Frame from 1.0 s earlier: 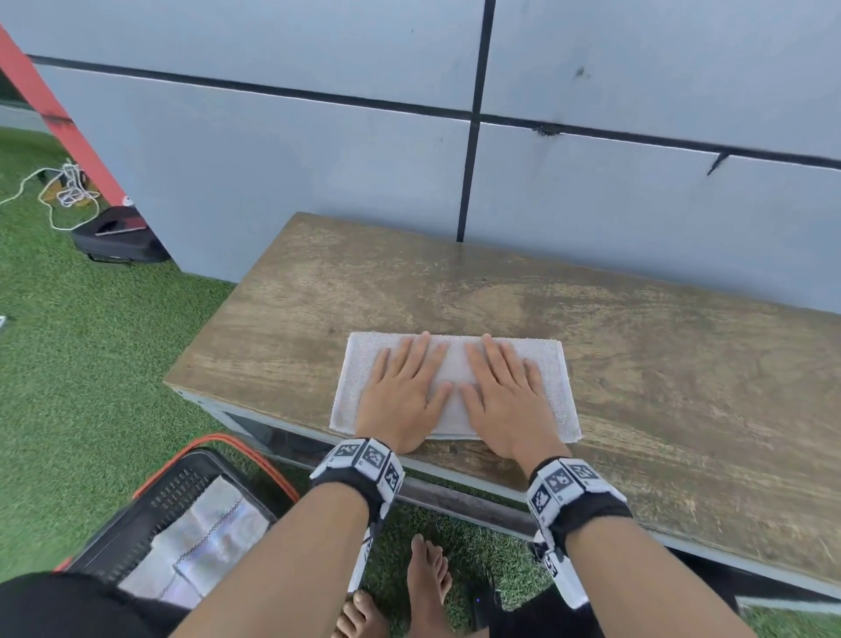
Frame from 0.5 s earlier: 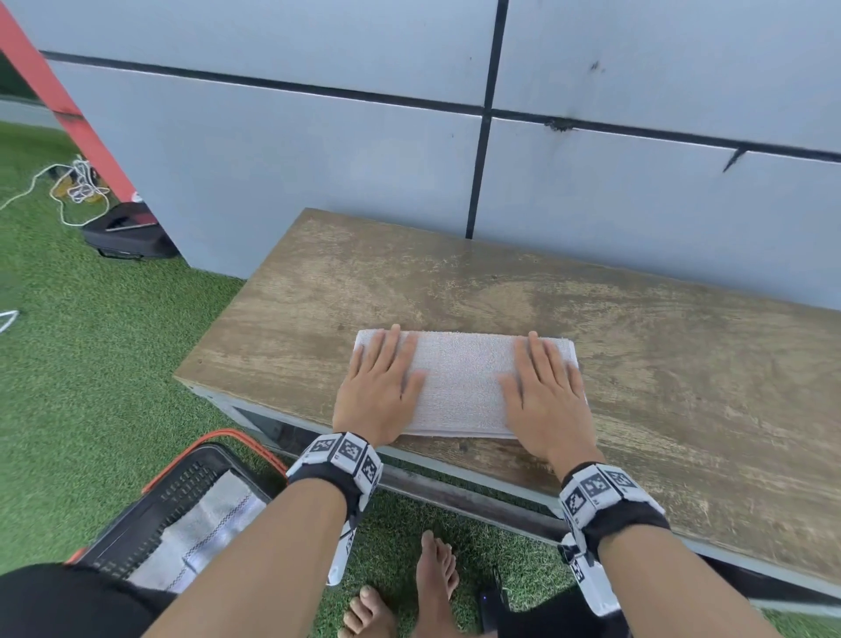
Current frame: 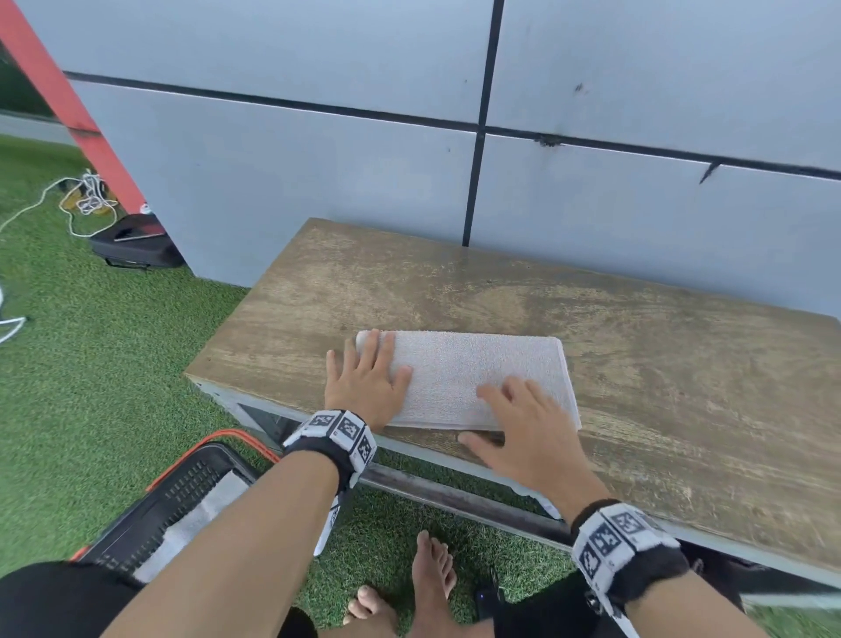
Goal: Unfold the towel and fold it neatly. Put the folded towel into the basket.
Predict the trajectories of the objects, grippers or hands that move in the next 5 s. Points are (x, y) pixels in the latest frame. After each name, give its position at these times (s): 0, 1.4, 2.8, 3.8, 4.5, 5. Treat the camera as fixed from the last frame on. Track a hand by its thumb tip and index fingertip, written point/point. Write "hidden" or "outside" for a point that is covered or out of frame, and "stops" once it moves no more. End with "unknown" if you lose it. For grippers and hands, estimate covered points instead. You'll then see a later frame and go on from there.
white towel with checkered stripe: (465, 379) (495, 363) (488, 407) (451, 417) (219, 473) (187, 545)
left hand: (406, 365)/(389, 332) (457, 371)/(448, 360) (445, 349)/(441, 360) (409, 406)/(370, 422) (179, 459)/(163, 461) (167, 550)/(154, 551)
right hand: (468, 426)/(482, 396) (504, 405)/(495, 407) (528, 394)/(548, 380) (465, 409)/(496, 398) (264, 453)/(267, 415) (210, 523)/(200, 516)

